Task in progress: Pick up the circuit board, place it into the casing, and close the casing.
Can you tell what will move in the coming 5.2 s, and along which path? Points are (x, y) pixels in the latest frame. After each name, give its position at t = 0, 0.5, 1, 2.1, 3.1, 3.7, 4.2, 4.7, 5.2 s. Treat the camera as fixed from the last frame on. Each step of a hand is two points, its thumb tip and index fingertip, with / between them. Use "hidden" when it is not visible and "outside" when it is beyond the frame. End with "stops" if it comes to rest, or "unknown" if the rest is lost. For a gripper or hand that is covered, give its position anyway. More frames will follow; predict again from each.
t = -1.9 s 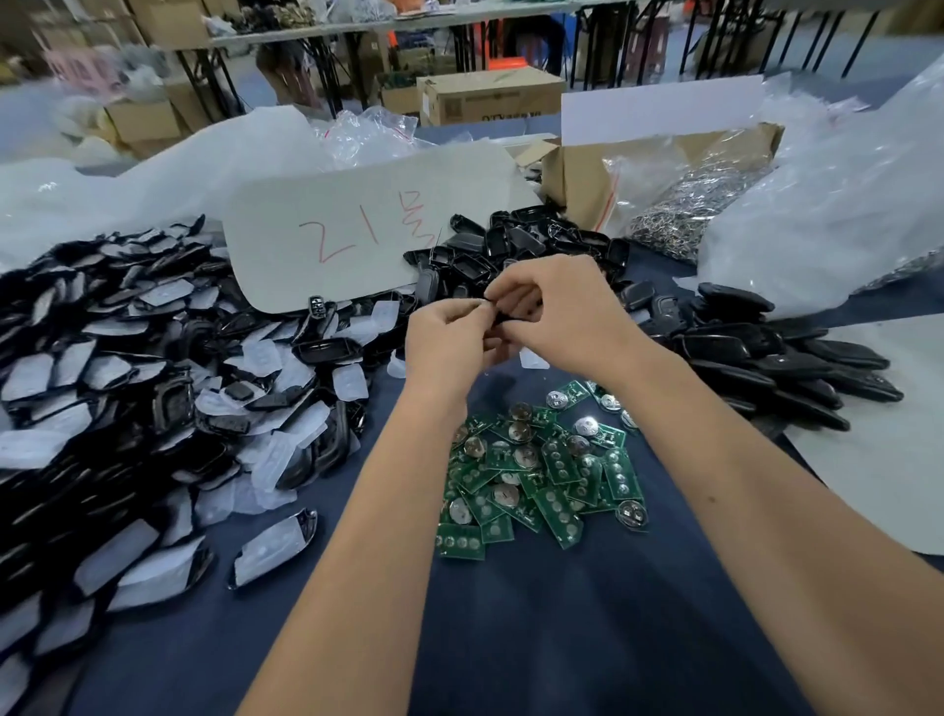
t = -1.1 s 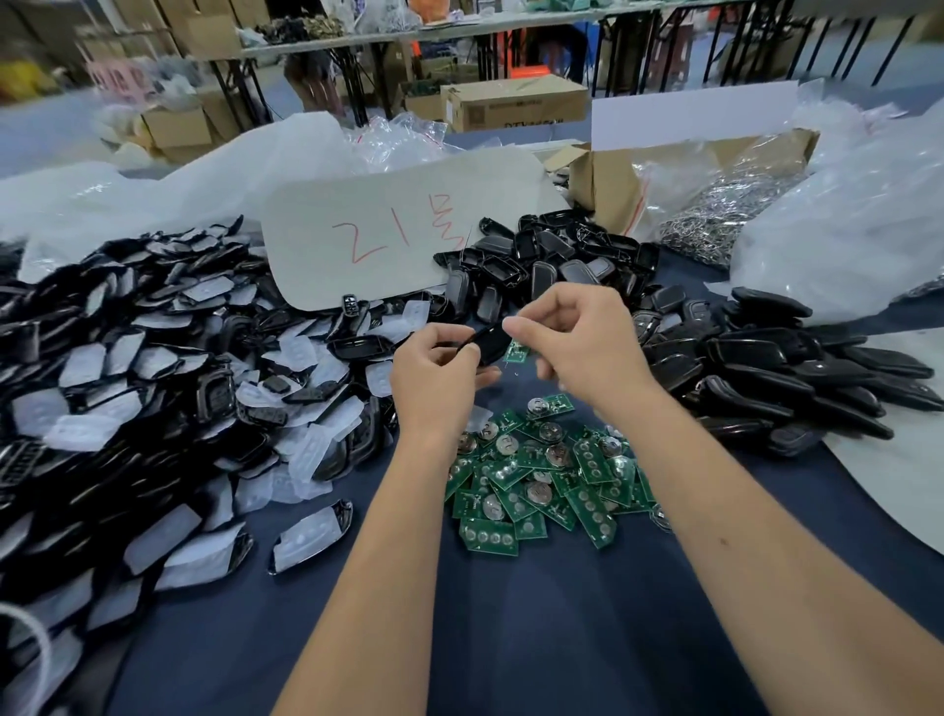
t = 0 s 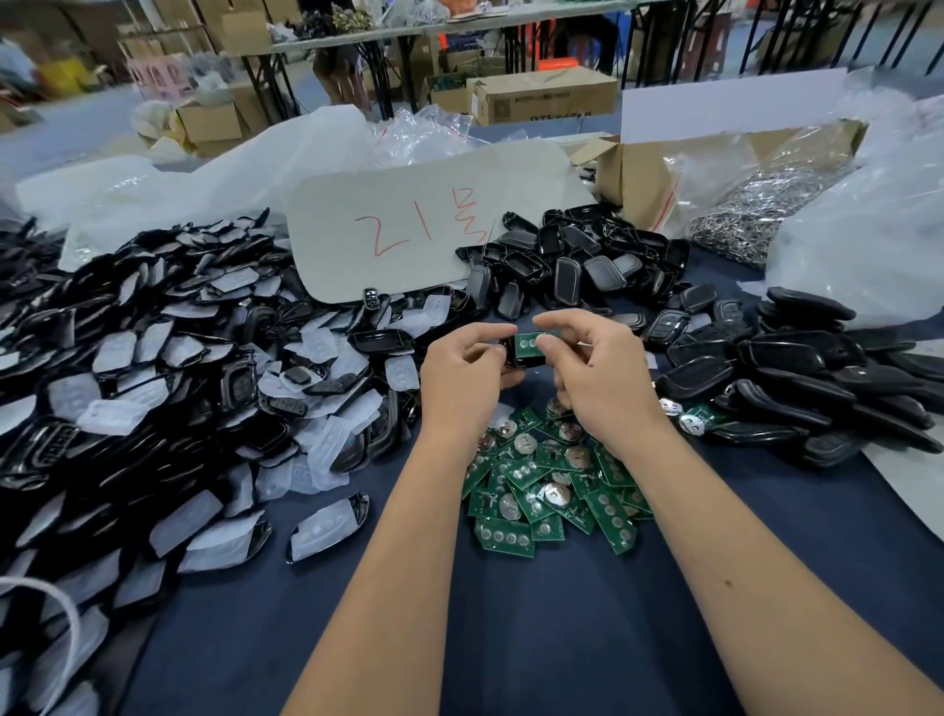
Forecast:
black key fob casing half: (516, 350) (519, 356) (520, 345) (503, 341) (287, 360) (260, 381) (504, 361) (522, 366) (541, 372)
green circuit board: (529, 345) (528, 356) (523, 351) (509, 342) (294, 362) (266, 383) (506, 366) (523, 369) (539, 372)
black key fob cover with white button pad: hidden hidden hidden hidden hidden hidden (554, 322) (569, 361) (575, 323)
left hand: (493, 350)/(519, 331) (495, 355)/(519, 340) (509, 354)/(510, 336) (493, 346)/(494, 343) (284, 366)/(275, 364) (255, 378)/(245, 376) (498, 341)/(479, 334) (552, 348)/(549, 361) (549, 323)/(555, 325)
right hand: (544, 337)/(535, 325) (544, 343)/(550, 345) (531, 345)/(533, 343) (562, 313)/(535, 338) (226, 579)/(231, 545) (249, 509)/(233, 514) (579, 306)/(544, 299) (572, 331)/(578, 312) (588, 326)/(587, 305)

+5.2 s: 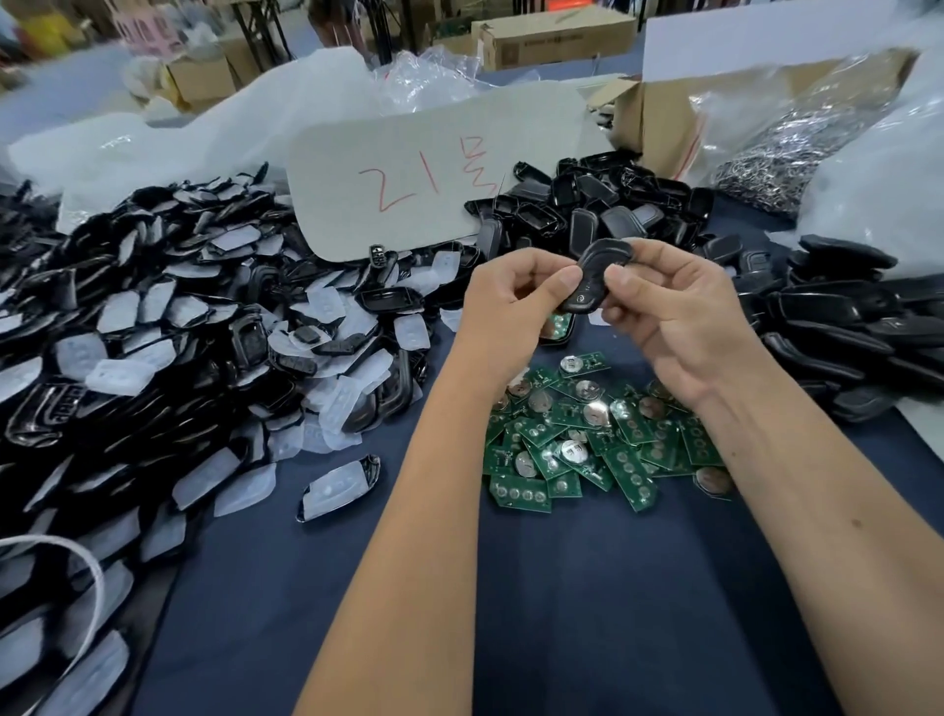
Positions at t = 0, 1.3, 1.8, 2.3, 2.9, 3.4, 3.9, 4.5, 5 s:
black key fob casing half: (558, 328) (558, 297) (537, 286) (540, 287) (592, 288) (581, 297) (591, 298) (589, 310) (573, 289)
green circuit board: (556, 328) (557, 300) (537, 286) (540, 287) hidden hidden hidden hidden hidden
black key fob cover with white button pad: (594, 275) (614, 270) (583, 286) (582, 291) (598, 285) (586, 295) (592, 295) (588, 307) (572, 290)
left hand: (566, 276)/(574, 277) (554, 306)/(546, 297) (535, 300)/(521, 289) (540, 298)/(524, 292) (578, 305)/(586, 294) (572, 319)/(577, 291) (574, 324)/(571, 302) (578, 327)/(572, 290) (589, 322)/(566, 300)
right hand: (609, 276)/(608, 255) (630, 273)/(612, 249) (598, 286)/(578, 266) (597, 288)/(580, 270) (592, 293)/(591, 276) (603, 279)/(600, 259) (608, 296)/(595, 283) (575, 329)/(578, 303) (602, 276)/(592, 293)

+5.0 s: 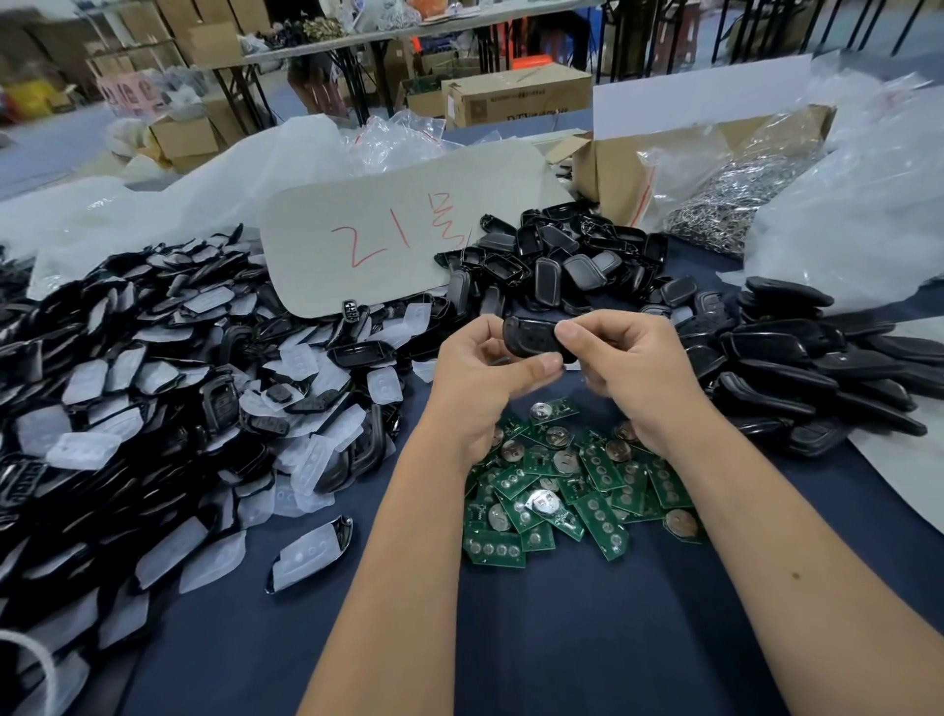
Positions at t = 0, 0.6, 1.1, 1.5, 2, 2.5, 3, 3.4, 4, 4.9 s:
black key fob casing half: (537, 338) (552, 344) (560, 341) (753, 295) (789, 293) stops
black key fob cover with white button pad: (537, 338) (552, 344) (559, 341) (753, 292) (789, 290) stops
green circuit board: hidden hidden hidden hidden hidden (569, 467) (566, 383) (575, 345) (575, 333) (564, 336)
left hand: (553, 370)/(531, 349) (561, 361)/(524, 328) (588, 352)/(533, 336) (747, 305)/(719, 267) (586, 330)/(604, 308) (555, 326)/(573, 309) (543, 318)/(548, 302) (546, 314)/(557, 280) (552, 302)/(567, 262) (467, 334)/(477, 318)
right hand: (562, 326)/(555, 341) (568, 323)/(588, 363) (583, 310)/(593, 348) (783, 278)/(781, 296) (640, 315)/(633, 320) (570, 463)/(585, 443) (560, 348)/(560, 363) (579, 339)/(574, 326) (590, 317)/(592, 324) (577, 318)/(583, 328)

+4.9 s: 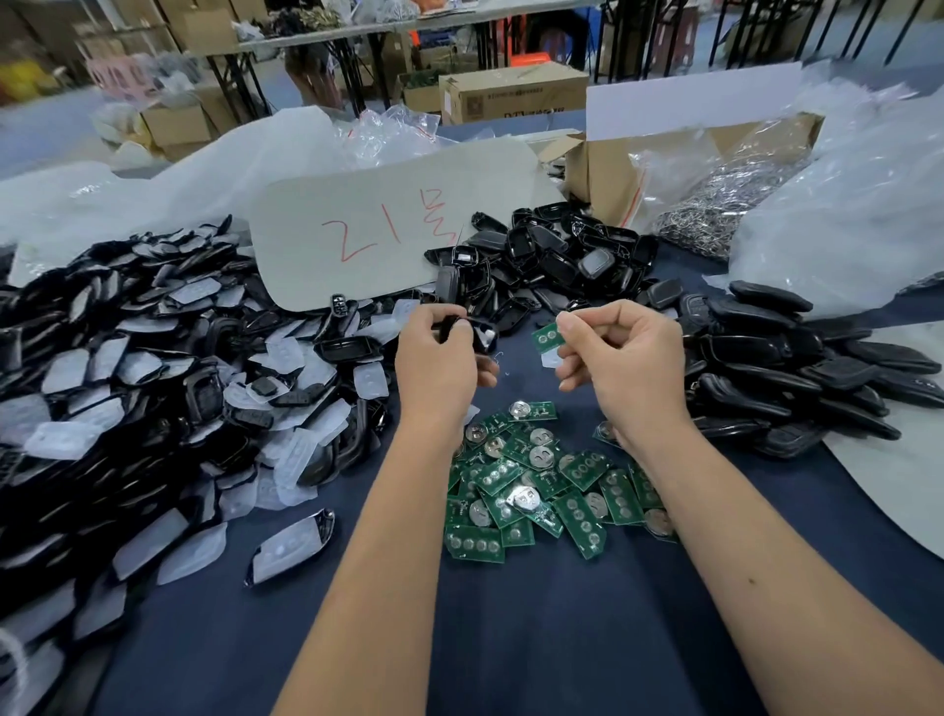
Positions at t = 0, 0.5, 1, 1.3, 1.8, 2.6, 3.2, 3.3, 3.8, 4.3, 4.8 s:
green circuit board: (550, 335) (528, 341) (530, 351) (531, 350) (509, 324) hidden hidden hidden hidden hidden hidden
black key fob casing half: (469, 334) (515, 339) (521, 346) (526, 345) (504, 319) outside outside outside outside outside (107, 298)
left hand: (454, 331)/(465, 316) (494, 334)/(504, 354) (515, 349)/(506, 355) (516, 359)/(505, 350) (501, 328)/(496, 333) outside outside outside outside outside (131, 296)/(147, 308)
right hand: (563, 318)/(569, 328) (533, 333)/(544, 332) (535, 341)/(545, 342) (533, 344)/(553, 331) (517, 328)/(522, 322) (147, 432)/(159, 410) (83, 481)/(78, 451) (65, 498)/(91, 471) (136, 376)/(26, 382) (121, 376)/(76, 387) (303, 323)/(266, 315)

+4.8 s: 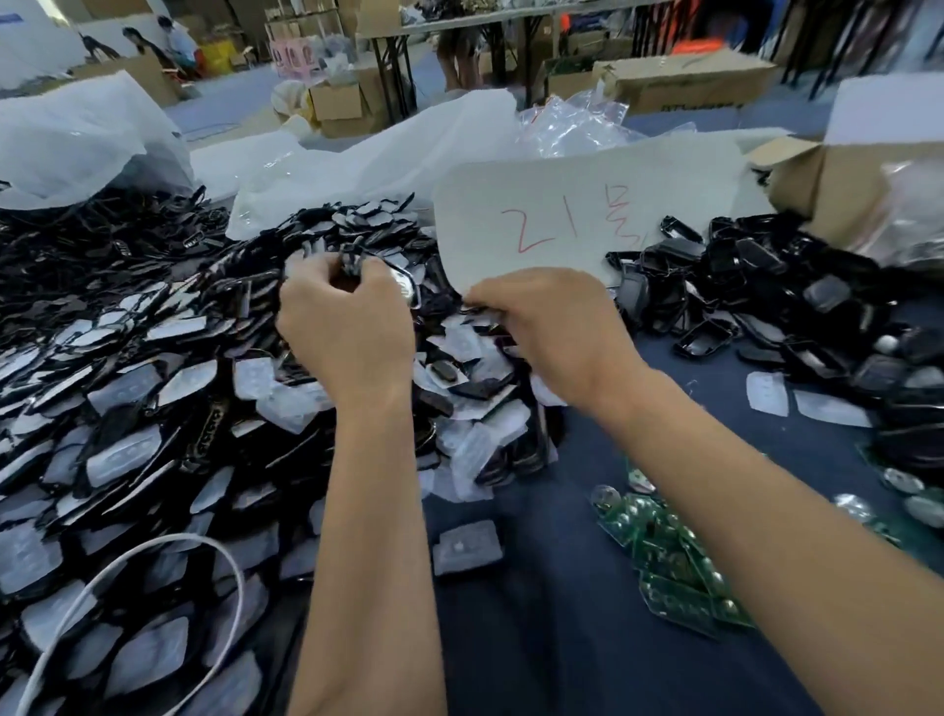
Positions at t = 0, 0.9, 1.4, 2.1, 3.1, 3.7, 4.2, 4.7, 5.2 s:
black key fob casing half: (350, 267) (628, 362) hidden hidden hidden hidden hidden hidden hidden
black key fob cover with white button pad: hidden (775, 367) (751, 336) (770, 354) (776, 357) (778, 360) (768, 349) (758, 339) (788, 346)
left hand: (368, 268)/(377, 281) (640, 351)/(635, 337) (743, 348)/(750, 338) (745, 375)/(761, 356) (741, 373)/(764, 364) (740, 372)/(762, 363) (731, 363)/(738, 356) (726, 359)/(739, 353) (744, 372)/(746, 349)
right hand: (502, 316)/(468, 301) (791, 386)/(755, 351) (762, 364)/(775, 338) (802, 369)/(796, 342) (795, 363)/(799, 334) (815, 362)/(805, 340) (803, 355)/(805, 336) (763, 349)/(786, 330) (791, 342)/(787, 326)

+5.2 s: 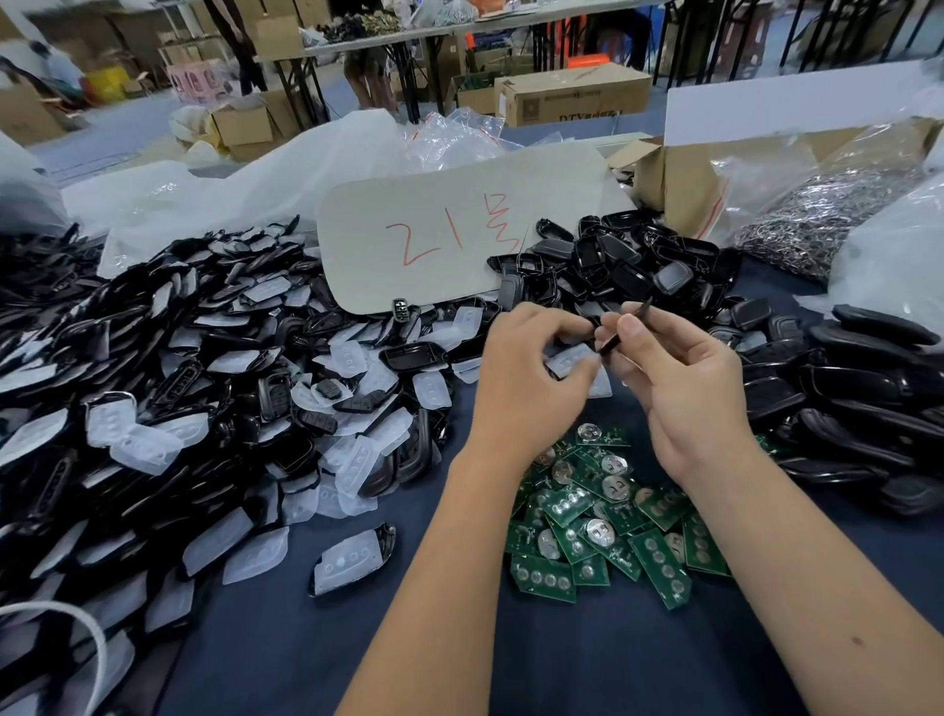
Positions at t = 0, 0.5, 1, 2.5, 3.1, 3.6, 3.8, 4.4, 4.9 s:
black key fob casing half: hidden hidden (534, 365) (575, 331) (603, 347) (595, 367) (600, 365) (589, 372) (594, 339)
black key fob cover with white button pad: (624, 328) (618, 328) (613, 334) (602, 353) (613, 341) (597, 364) (600, 362) (589, 369) (594, 337)
left hand: (591, 356)/(590, 335) (527, 344)/(495, 336) (519, 357)/(517, 349) (577, 338)/(569, 326) (606, 371)/(616, 348) (585, 394)/(587, 358) (583, 394)/(586, 361) (587, 388)/(577, 358) (593, 369)/(596, 335)
right hand: (624, 324)/(623, 310) (633, 324)/(613, 309) (631, 333)/(607, 312) (615, 344)/(601, 337) (596, 331)/(610, 346) (595, 370)/(593, 346) (595, 371)/(599, 346) (587, 380)/(587, 360) (608, 342)/(614, 330)

